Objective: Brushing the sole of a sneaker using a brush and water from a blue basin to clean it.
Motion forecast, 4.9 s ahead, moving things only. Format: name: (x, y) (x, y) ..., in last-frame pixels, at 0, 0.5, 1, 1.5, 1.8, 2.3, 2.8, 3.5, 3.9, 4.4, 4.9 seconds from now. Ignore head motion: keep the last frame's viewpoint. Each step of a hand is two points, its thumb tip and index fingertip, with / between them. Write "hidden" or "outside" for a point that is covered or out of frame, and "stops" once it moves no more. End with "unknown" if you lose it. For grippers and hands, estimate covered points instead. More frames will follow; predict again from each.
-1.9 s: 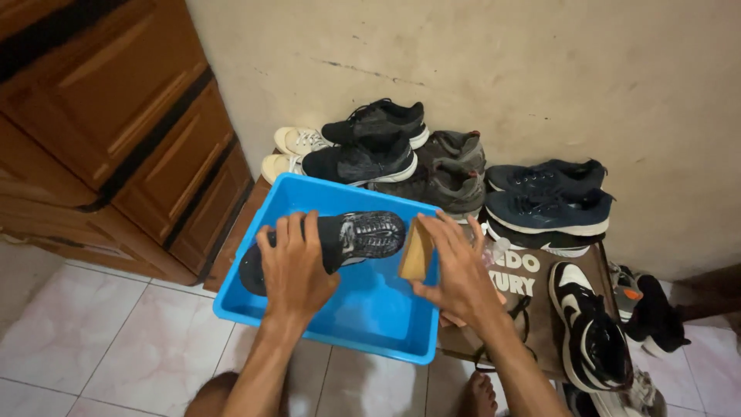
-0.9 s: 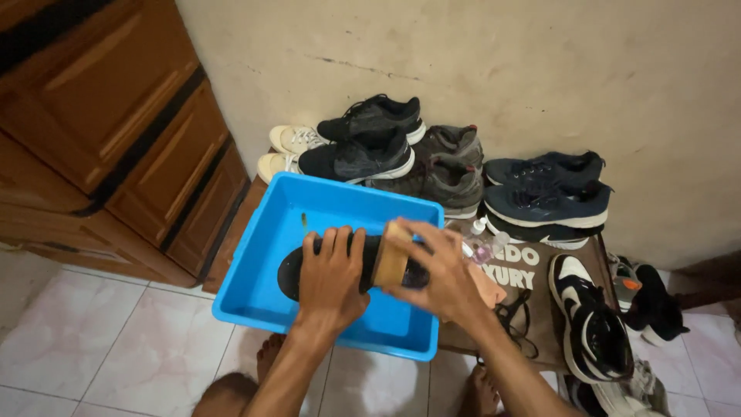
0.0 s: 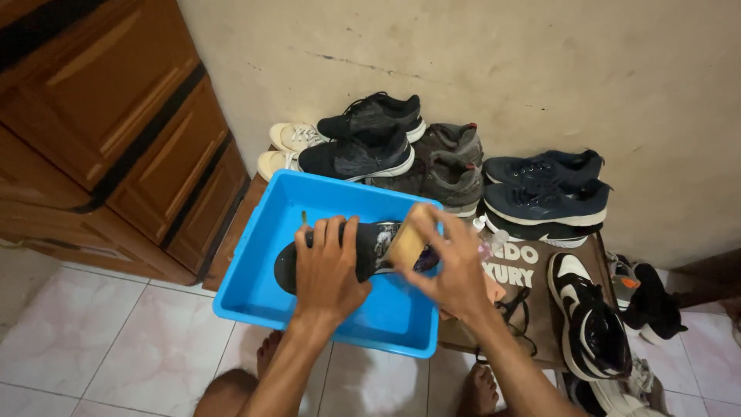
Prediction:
wooden scrub brush: (408, 241) (395, 248) (418, 227) (406, 249) (423, 236) (412, 239) (438, 220) (433, 217) (431, 216) (400, 240) (415, 222)
right hand: (398, 265)/(411, 219) (382, 279)/(400, 221) (402, 250)/(434, 201) (390, 279)/(414, 224) (405, 257)/(437, 214) (392, 265)/(427, 218) (415, 239)/(457, 201) (410, 236)/(450, 198) (408, 235)/(448, 197) (381, 268)/(412, 215) (394, 247)/(429, 199)

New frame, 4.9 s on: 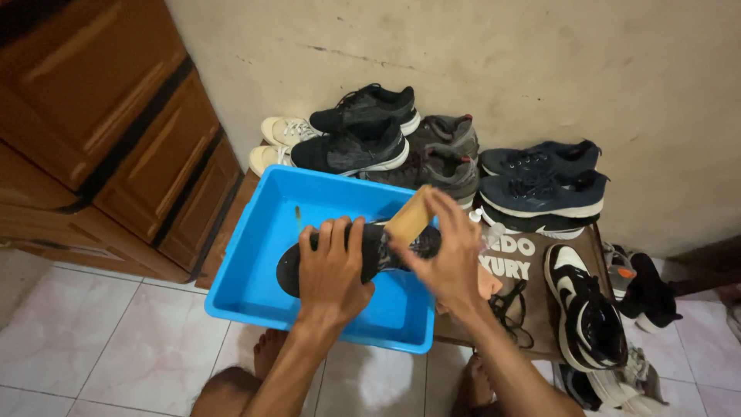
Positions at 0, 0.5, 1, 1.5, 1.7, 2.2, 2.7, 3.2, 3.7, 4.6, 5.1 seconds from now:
black sneaker with soapy sole: (359, 253) (355, 251) (351, 249) (345, 248) (345, 247) (343, 245) (344, 244) (345, 244) (344, 240) (341, 244) (343, 247)
wooden scrub brush: (410, 218) (421, 217) (410, 229) (430, 217) (411, 235) (426, 224) (428, 229) (411, 242) (436, 227) (418, 243) (429, 223)
left hand: (358, 275)/(361, 222) (352, 269)/(357, 218) (349, 270)/(350, 217) (349, 270)/(345, 215) (349, 269)/(344, 213) (349, 269)/(342, 212) (348, 265)/(344, 210) (348, 267)/(344, 211) (348, 263)/(340, 209) (348, 268)/(337, 213) (346, 268)/(343, 214)
right hand: (389, 243)/(424, 193) (401, 240)/(435, 197) (392, 257)/(422, 203) (412, 239)/(445, 198) (393, 264)/(422, 211) (407, 247)/(440, 203) (407, 248)/(442, 209) (392, 269)/(424, 220) (417, 247)/(453, 206) (399, 270)/(429, 221) (409, 243)/(442, 200)

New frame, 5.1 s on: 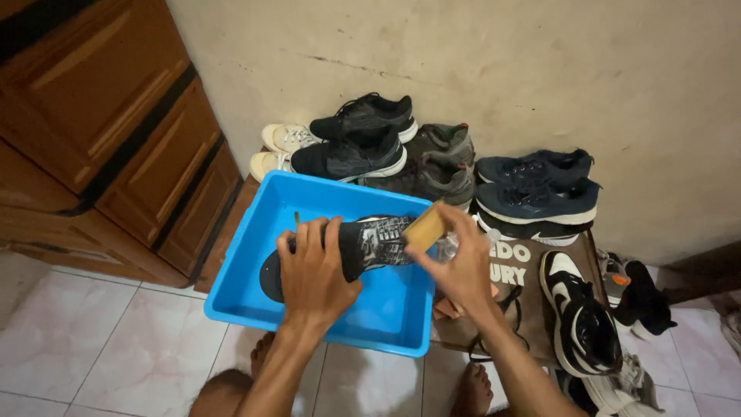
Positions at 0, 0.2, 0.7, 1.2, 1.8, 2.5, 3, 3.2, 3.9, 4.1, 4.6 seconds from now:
wooden scrub brush: (425, 228) (418, 232) (413, 225) (429, 220) (409, 243) (411, 252) (436, 236) (421, 247) (414, 245) (419, 236) (403, 247)
right hand: (405, 247)/(438, 206) (398, 250)/(432, 209) (395, 250)/(426, 203) (408, 242)/(444, 203) (393, 266)/(422, 217) (393, 280)/(421, 230) (415, 256)/(450, 213) (404, 272)/(434, 225) (394, 269)/(425, 225) (402, 260)/(434, 216) (391, 269)/(413, 221)

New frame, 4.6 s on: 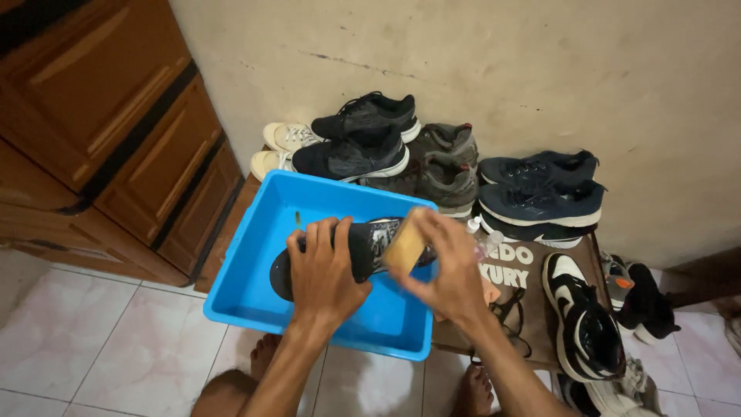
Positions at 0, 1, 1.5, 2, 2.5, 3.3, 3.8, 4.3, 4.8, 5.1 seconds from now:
wooden scrub brush: (405, 246) (404, 237) (393, 250) (411, 228) (391, 256) (389, 255) (411, 236) (392, 248) (409, 232) (403, 240)
right hand: (393, 268)/(415, 220) (392, 262)/(417, 210) (378, 281)/(395, 223) (394, 256)/(423, 206) (380, 285)/(392, 227) (374, 285)/(393, 227) (395, 263)/(424, 212) (377, 276)/(399, 223) (391, 255)/(423, 206) (386, 266)/(415, 215)

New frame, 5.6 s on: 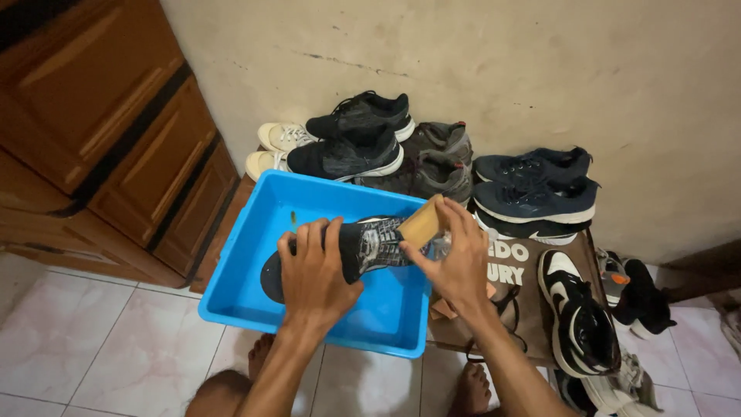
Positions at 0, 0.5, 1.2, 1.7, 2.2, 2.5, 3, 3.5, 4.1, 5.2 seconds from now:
black sneaker with soapy sole: (342, 253) (338, 251) (332, 249) (327, 247) (328, 245) (328, 244) (328, 244) (329, 247) (327, 250) (332, 254)
wooden scrub brush: (421, 224) (406, 238) (409, 236) (408, 239) (418, 234) (422, 232) (410, 244) (423, 228) (405, 237) (402, 228)
left hand: (349, 272)/(341, 219) (346, 272)/(338, 217) (337, 269)/(330, 217) (335, 270)/(323, 217) (334, 268)/(322, 216) (335, 267)/(322, 215) (338, 269)/(321, 216) (340, 270)/(323, 218) (336, 272)/(325, 219) (339, 274)/(332, 221)
right hand: (400, 244)/(435, 202) (387, 258)/(418, 215) (389, 256)/(421, 216) (391, 258)/(421, 216) (400, 252)/(433, 214) (404, 250)/(437, 212) (395, 267)/(423, 222) (404, 246)/(438, 208) (387, 259)/(416, 213) (383, 244)/(414, 203)

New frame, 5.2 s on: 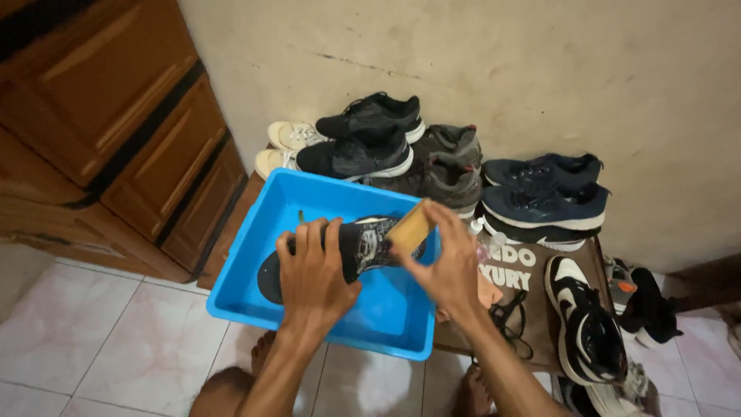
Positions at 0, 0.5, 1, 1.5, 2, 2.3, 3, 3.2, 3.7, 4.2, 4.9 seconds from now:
wooden scrub brush: (410, 228) (429, 215) (413, 223) (405, 226) (423, 215) (417, 217) (405, 226) (398, 235) (403, 233) (411, 231) (427, 230)
right hand: (391, 244)/(423, 204) (408, 230)/(445, 197) (391, 243)/(428, 202) (384, 248)/(420, 203) (401, 234)/(441, 197) (395, 237)/(434, 197) (384, 247)/(419, 201) (379, 258)/(412, 210) (384, 254)/(418, 210) (390, 249)/(427, 209) (406, 250)/(443, 209)

